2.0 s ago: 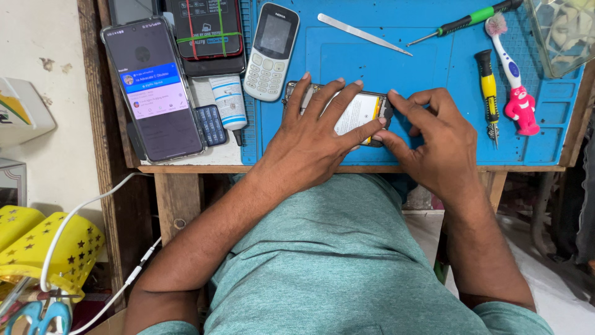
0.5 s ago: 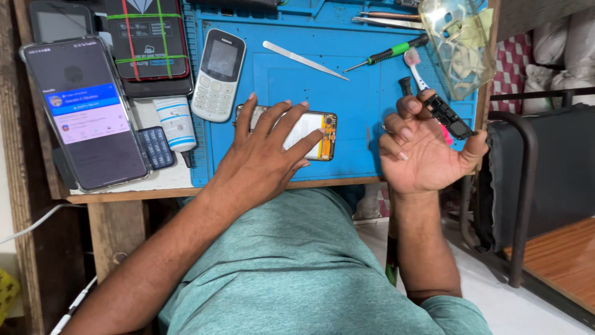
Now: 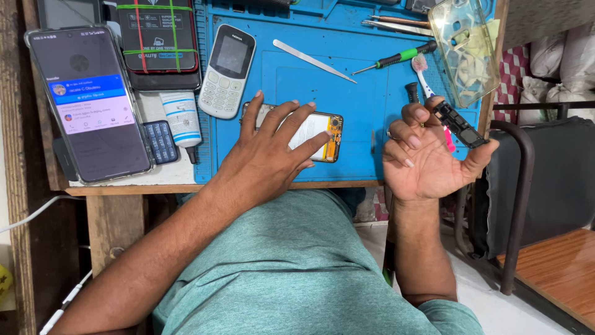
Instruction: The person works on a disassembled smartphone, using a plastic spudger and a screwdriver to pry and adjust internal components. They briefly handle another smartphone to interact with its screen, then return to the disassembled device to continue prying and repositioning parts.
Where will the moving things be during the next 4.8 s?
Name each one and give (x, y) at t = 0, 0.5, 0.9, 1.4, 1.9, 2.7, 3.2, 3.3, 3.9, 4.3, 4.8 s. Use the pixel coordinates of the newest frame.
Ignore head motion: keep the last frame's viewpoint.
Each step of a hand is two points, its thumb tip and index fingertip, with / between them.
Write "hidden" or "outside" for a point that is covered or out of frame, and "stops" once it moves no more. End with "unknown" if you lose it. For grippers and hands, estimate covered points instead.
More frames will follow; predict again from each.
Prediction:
black plastic speaker module: (459, 125) (343, 137) (335, 138) (336, 139) (335, 138) (340, 143) stops
yellow and black screwdriver: (414, 99) (414, 99) (414, 99) (414, 99) (414, 99) (421, 113) (454, 65) (440, 65) (466, 63) (428, 71) (467, 78)
disassembled smartphone with white battery: (292, 133) (303, 132) (296, 133) (294, 133) (293, 134) (289, 136) (296, 141) (296, 142) (297, 141) (297, 144) (300, 146)
left hand: (310, 169)/(327, 136) (314, 169)/(324, 136) (311, 171)/(325, 136) (313, 164)/(330, 144) (314, 166)/(331, 142) (319, 168)/(333, 136) (318, 165)/(337, 141) (319, 166)/(337, 140) (324, 171)/(329, 130) (325, 174)/(325, 133) (333, 179)/(329, 132)
right hand: (499, 146)/(435, 113) (331, 168)/(351, 113) (325, 172)/(336, 115) (329, 171)/(339, 131) (335, 163)/(340, 155) (406, 131)/(423, 122) (415, 76)/(436, 65) (402, 77)/(425, 63) (426, 69)/(453, 60) (394, 72)/(414, 65) (420, 78)/(444, 66)

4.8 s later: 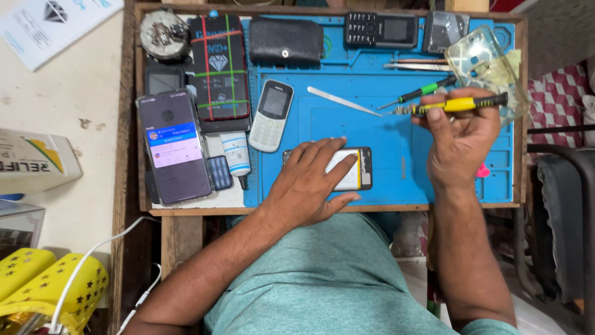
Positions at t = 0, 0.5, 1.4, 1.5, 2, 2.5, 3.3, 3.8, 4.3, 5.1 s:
yellow and black screwdriver: (456, 105) (416, 144) (408, 152) (408, 153) (402, 157) (425, 152) (414, 138) (398, 140) (379, 137) (385, 135)
left hand: (358, 198)/(352, 156) (344, 167)/(339, 146) (339, 164)/(336, 160) (339, 165)/(336, 161) (340, 164)/(337, 160) (352, 179)/(352, 148) (359, 195)/(364, 160) (359, 196)/(363, 162) (357, 197)/(363, 163) (354, 195)/(365, 164)
right hand: (434, 106)/(456, 94) (393, 149)/(409, 138) (383, 152)/(400, 142) (383, 153)/(401, 141) (375, 159)/(399, 145) (399, 156)/(456, 127) (396, 144)/(453, 131) (380, 146)/(427, 133) (368, 154)/(400, 128) (368, 156)/(410, 127)

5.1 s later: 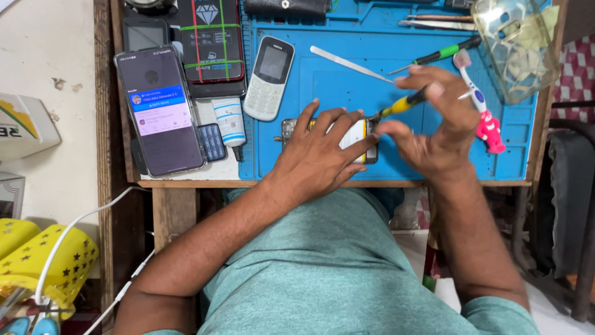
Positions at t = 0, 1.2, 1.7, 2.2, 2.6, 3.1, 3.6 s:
yellow and black screwdriver: (400, 106) (385, 111) (390, 122) (386, 127) (392, 123) (398, 110) (427, 88)
right hand: (379, 130)/(429, 97) (376, 115)/(410, 97) (383, 126)/(418, 108) (375, 131)/(413, 114) (378, 133)/(418, 116) (379, 125)/(422, 100) (416, 89)/(475, 75)

